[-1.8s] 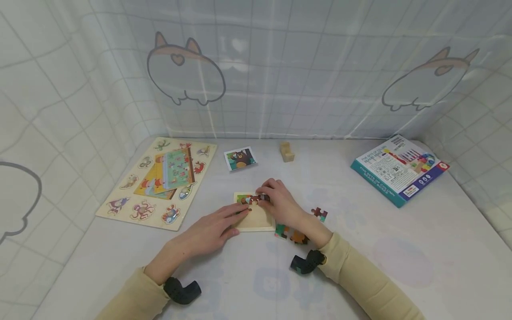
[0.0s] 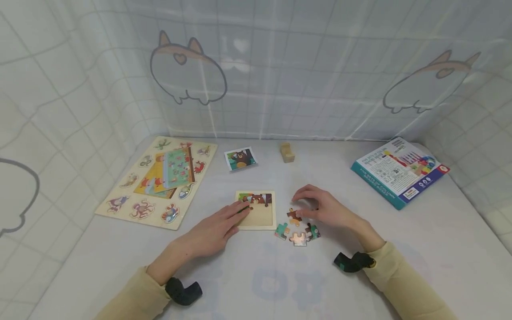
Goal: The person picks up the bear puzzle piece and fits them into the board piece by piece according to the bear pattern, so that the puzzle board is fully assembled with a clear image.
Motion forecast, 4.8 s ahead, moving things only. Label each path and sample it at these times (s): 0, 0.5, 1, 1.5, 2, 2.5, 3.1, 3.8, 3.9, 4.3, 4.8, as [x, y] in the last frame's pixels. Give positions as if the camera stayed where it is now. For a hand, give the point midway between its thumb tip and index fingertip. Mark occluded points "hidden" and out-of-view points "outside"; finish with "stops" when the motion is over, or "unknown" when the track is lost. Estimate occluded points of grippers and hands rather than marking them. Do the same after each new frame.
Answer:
brown and orange bear chest puzzle piece: [294, 216] [293, 215] [293, 215] [294, 215] [293, 211] [290, 207] [265, 204] [257, 205] stops
right hand: [288, 210] [289, 218] [289, 219] [290, 218] [291, 215] [286, 208] [262, 203] [254, 205] [254, 207] [253, 210] [252, 210]

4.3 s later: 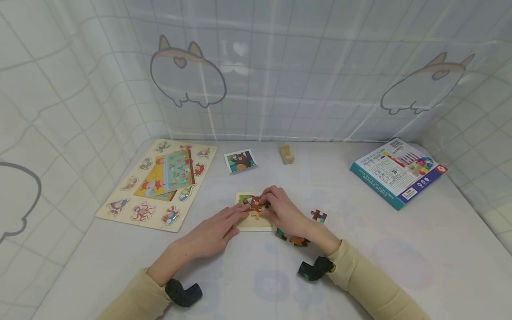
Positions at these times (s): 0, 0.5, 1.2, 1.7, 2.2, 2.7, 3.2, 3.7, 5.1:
right hand: [253, 211] [252, 212] [253, 214] [252, 213] [253, 212] [254, 212] [279, 199] [310, 205] [315, 216]

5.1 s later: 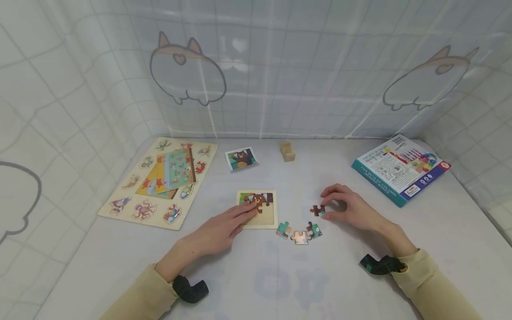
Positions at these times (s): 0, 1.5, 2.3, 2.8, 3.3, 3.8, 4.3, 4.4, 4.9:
brown and green edge puzzle piece: [318, 210] [293, 203] [269, 202] [268, 203] stops
right hand: [316, 214] [291, 206] [266, 205] [265, 209] stops

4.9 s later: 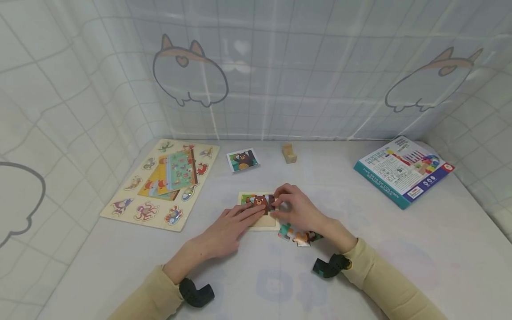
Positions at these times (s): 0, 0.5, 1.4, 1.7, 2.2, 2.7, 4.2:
teal corner puzzle piece: [285, 230] [285, 230] [285, 230] [284, 230] [284, 227] [285, 223] [284, 219]
right hand: [266, 214] [265, 213] [278, 218] [282, 235] [282, 234] [282, 231] [281, 227]

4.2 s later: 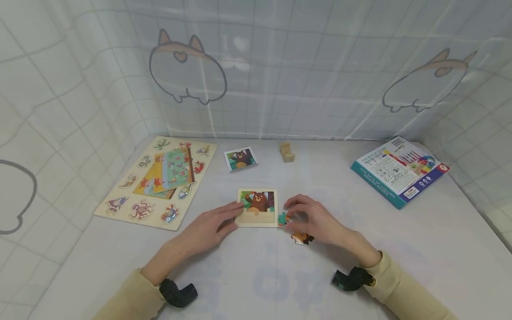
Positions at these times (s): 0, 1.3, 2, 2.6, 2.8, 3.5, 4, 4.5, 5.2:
teal corner puzzle piece: [282, 219] [247, 212] [245, 213] [246, 213] [247, 215] stops
right hand: [279, 226] [243, 219] [241, 219] [249, 212] [251, 211] [254, 210] [261, 203] [284, 214] [295, 241]

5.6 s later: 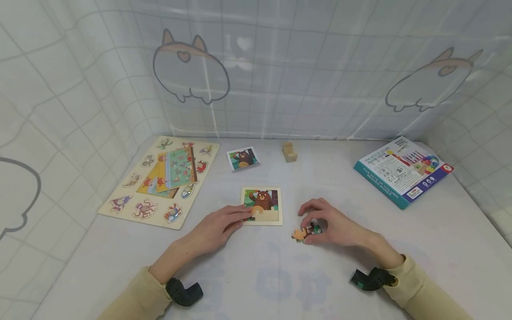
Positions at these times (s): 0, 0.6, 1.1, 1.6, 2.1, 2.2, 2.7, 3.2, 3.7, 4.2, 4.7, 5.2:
orange bear belly puzzle piece: [300, 235] [299, 231] [298, 229] [298, 228] [285, 218] [277, 214] [259, 212] stops
right hand: [297, 240] [296, 237] [295, 234] [295, 233] [282, 223] [276, 220] [256, 217] [257, 217] [256, 218] [256, 219] [260, 216] [261, 216]

